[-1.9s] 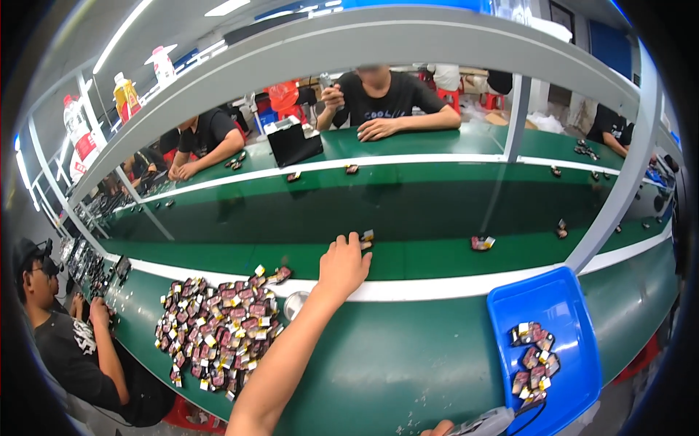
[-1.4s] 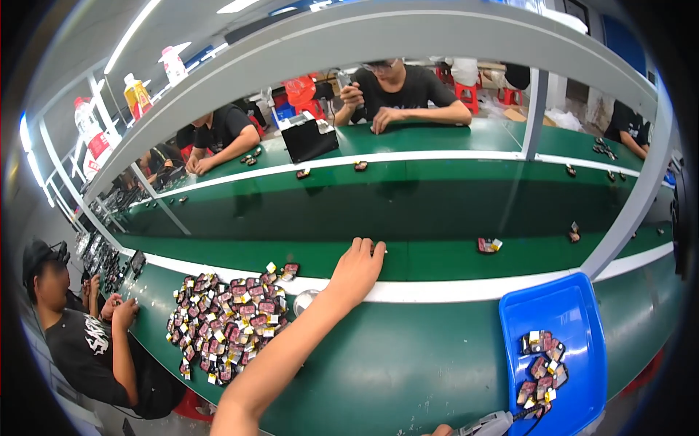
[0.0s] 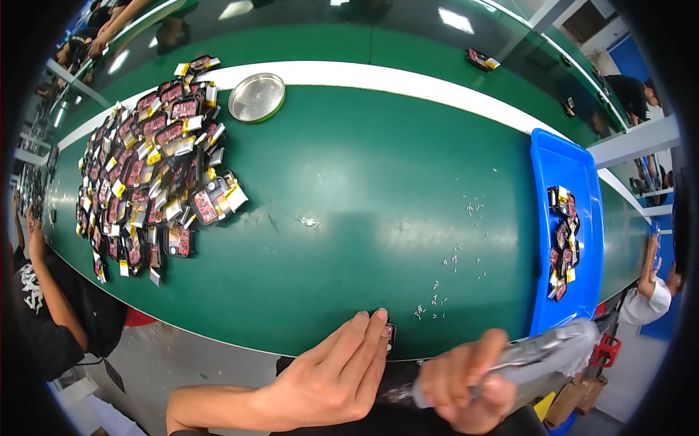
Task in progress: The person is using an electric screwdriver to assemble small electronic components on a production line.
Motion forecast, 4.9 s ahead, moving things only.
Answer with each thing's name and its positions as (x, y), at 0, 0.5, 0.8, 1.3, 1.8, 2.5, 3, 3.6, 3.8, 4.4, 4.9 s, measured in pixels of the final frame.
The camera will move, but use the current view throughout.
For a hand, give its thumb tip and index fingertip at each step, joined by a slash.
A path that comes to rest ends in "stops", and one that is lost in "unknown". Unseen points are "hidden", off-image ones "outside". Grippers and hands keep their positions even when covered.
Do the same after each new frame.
grey electric screwdriver: (511, 365) (529, 331) (529, 336) (532, 345) (560, 316) (528, 316) (527, 319) (522, 343) (520, 346) (523, 332) (527, 340)
black module with red circuit board: (388, 335) (386, 335) (387, 336) (390, 334) (196, 267) hidden hidden hidden hidden hidden hidden
left hand: (364, 354)/(370, 334) (362, 356)/(369, 336) (363, 356)/(370, 336) (371, 360)/(382, 329) (197, 282)/(190, 241) (439, 194)/(456, 174) (378, 249)/(374, 243) (355, 365)/(370, 368) (358, 368)/(374, 372) (369, 367)/(383, 369) (374, 356)/(377, 364)
right hand: (493, 382)/(482, 375) (545, 332)/(520, 321) (517, 340)/(504, 325) (434, 368)/(453, 357) (558, 312)/(553, 307) (509, 324)/(503, 324) (510, 326)/(503, 323) (565, 325)/(551, 323) (563, 326)/(551, 325) (563, 307)/(550, 308) (558, 326)/(547, 324)

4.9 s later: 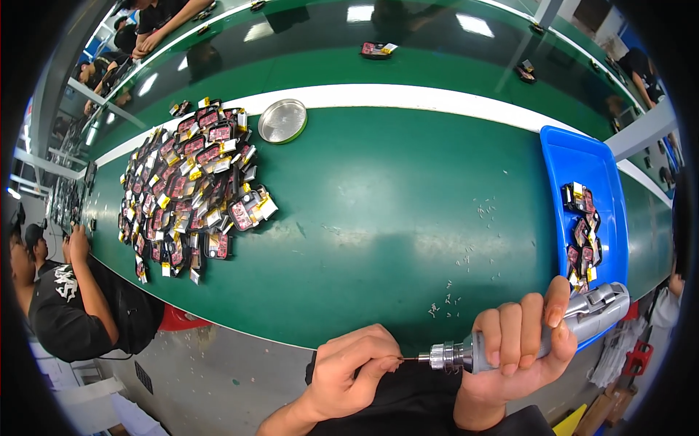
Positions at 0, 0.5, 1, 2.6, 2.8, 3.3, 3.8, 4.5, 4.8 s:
grey electric screwdriver: (533, 335) (541, 311) (550, 307) (457, 364) (449, 366) (455, 360) (520, 339) (490, 296) (468, 291)
black module with red circuit board: (377, 50) (377, 50) (338, 48) (388, 306) (386, 309) (389, 307) (387, 316) (390, 314) (391, 311)
left hand: (390, 350)/(392, 358) (400, 290)/(402, 265) (360, 63)/(349, 48) (361, 321)/(377, 301) (362, 325)/(378, 302) (370, 331)/(384, 301) (362, 332)/(371, 311) (372, 327)/(373, 316) (371, 325)/(374, 310)
right hand: (565, 319)/(555, 318) (550, 297)/(543, 296) (520, 310)/(514, 306) (411, 372)/(409, 366) (402, 376)/(403, 367) (404, 377)/(405, 363) (565, 339)/(547, 340) (506, 295)/(496, 298) (434, 304)/(450, 299)

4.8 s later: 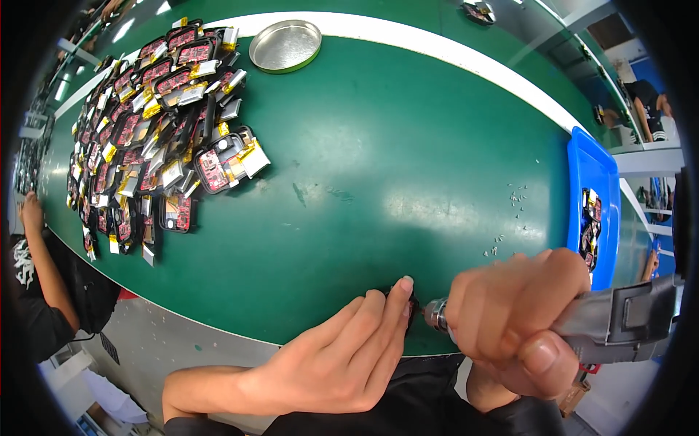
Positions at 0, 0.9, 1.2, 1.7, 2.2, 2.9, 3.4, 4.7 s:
grey electric screwdriver: (568, 323) (569, 324) (554, 325) (551, 319) (551, 322) (563, 317) (560, 316) (559, 355)
left hand: (381, 323)/(386, 305) (97, 164)/(90, 130) (321, 294)/(347, 274) (320, 281)/(339, 272) (266, 32)/(268, 27) (454, 198)/(476, 182) (481, 195)/(497, 179) (405, 370)/(409, 378)
right hand: (538, 342)/(531, 323) (569, 324)/(562, 318) (552, 326)/(545, 322) (550, 321)/(543, 317) (545, 321)/(541, 318) (551, 323)/(548, 319) (547, 324)/(540, 321) (599, 341)/(588, 334)

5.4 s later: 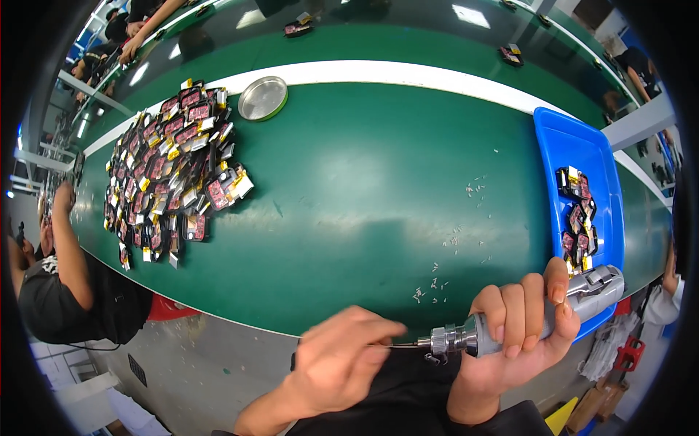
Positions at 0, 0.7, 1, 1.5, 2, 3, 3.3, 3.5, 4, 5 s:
grey electric screwdriver: (529, 317) (547, 300) (549, 293) (537, 296) (456, 342) (517, 321) (504, 303) (497, 300) (473, 311) (527, 309)
black module with red circuit board: (297, 27) (297, 27) (269, 16) (365, 228) (358, 289) (385, 321) (389, 322) (392, 323) (391, 317) hidden
left hand: (389, 340)/(388, 327) (290, 47)/(270, 37) (276, 44)/(276, 32) (330, 258)/(360, 232) (339, 304)/(352, 277) (360, 338)/(369, 317) (360, 336)/(369, 317) (361, 335)/(369, 318) (367, 337)/(366, 315) (277, 214)/(279, 171)
right hand: (569, 297)/(559, 296) (533, 297)/(525, 294) (528, 299)/(517, 295) (524, 299)/(515, 294) (423, 356)/(418, 350) (548, 339)/(535, 334) (532, 309)/(522, 306) (513, 309)/(510, 305) (417, 347)/(442, 332) (516, 311)/(507, 311)

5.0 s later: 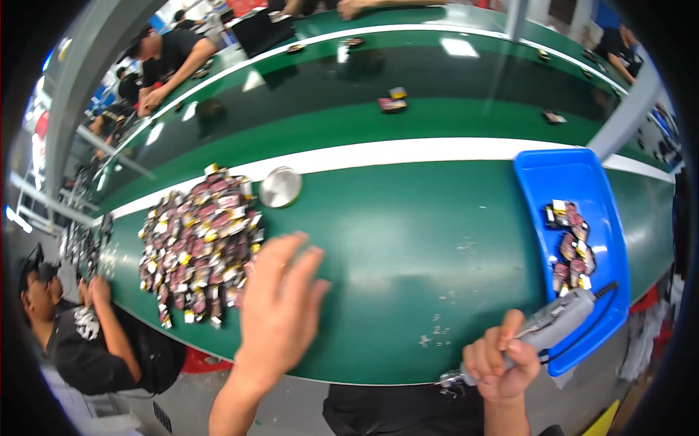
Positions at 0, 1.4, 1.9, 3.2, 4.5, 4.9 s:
grey electric screwdriver: (524, 339) (521, 339) (509, 356) (521, 330) (525, 341) (509, 355)
black module with red circuit board: (392, 104) (392, 104) (392, 104) (392, 104) (381, 180) (353, 315)
left hand: (312, 284)/(311, 253) (351, 327)/(351, 322) (378, 373)/(389, 379) (326, 262)/(328, 248) (362, 197)/(383, 177) (351, 335)/(372, 310)
right hand: (514, 342)/(507, 343) (519, 341)/(512, 340) (551, 337)/(540, 341) (534, 317)/(524, 320) (511, 334)/(504, 335) (491, 353)/(487, 354)

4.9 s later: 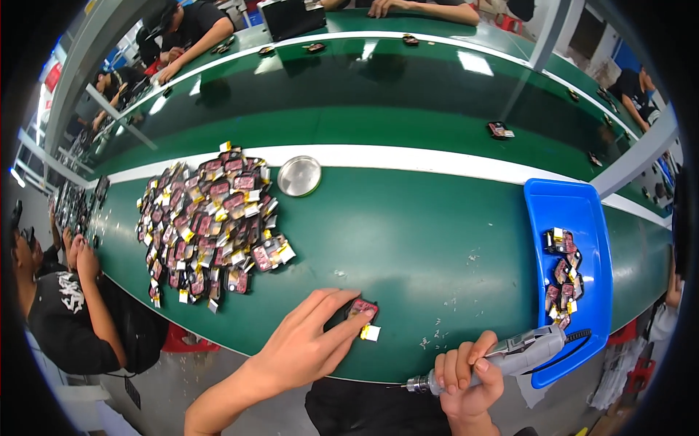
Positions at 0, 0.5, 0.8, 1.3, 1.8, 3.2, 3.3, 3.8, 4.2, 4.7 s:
grey electric screwdriver: (497, 362) (478, 382) (443, 393) (460, 390) (496, 364) (497, 373) (498, 373) (502, 378) stops
black module with red circuit board: (359, 314) (375, 335) (396, 357) (388, 363) (389, 365) (397, 356) stops
left hand: (347, 333)/(372, 311) (360, 341)/(379, 322) (375, 365)/(387, 351) (363, 378)/(377, 359) (361, 377)/(377, 361) (395, 394)/(400, 384) (396, 395)/(402, 385) (395, 396)/(400, 398) (394, 398)/(400, 403) (396, 396)/(400, 396)
right hand: (481, 359)/(476, 360) (452, 385)/(450, 382) (400, 404)/(400, 396) (433, 408)/(427, 402) (512, 369)/(499, 358) (526, 375)/(520, 375) (528, 375)/(522, 375) (548, 366)/(536, 371) (546, 366)/(535, 372) (543, 368)/(536, 368)

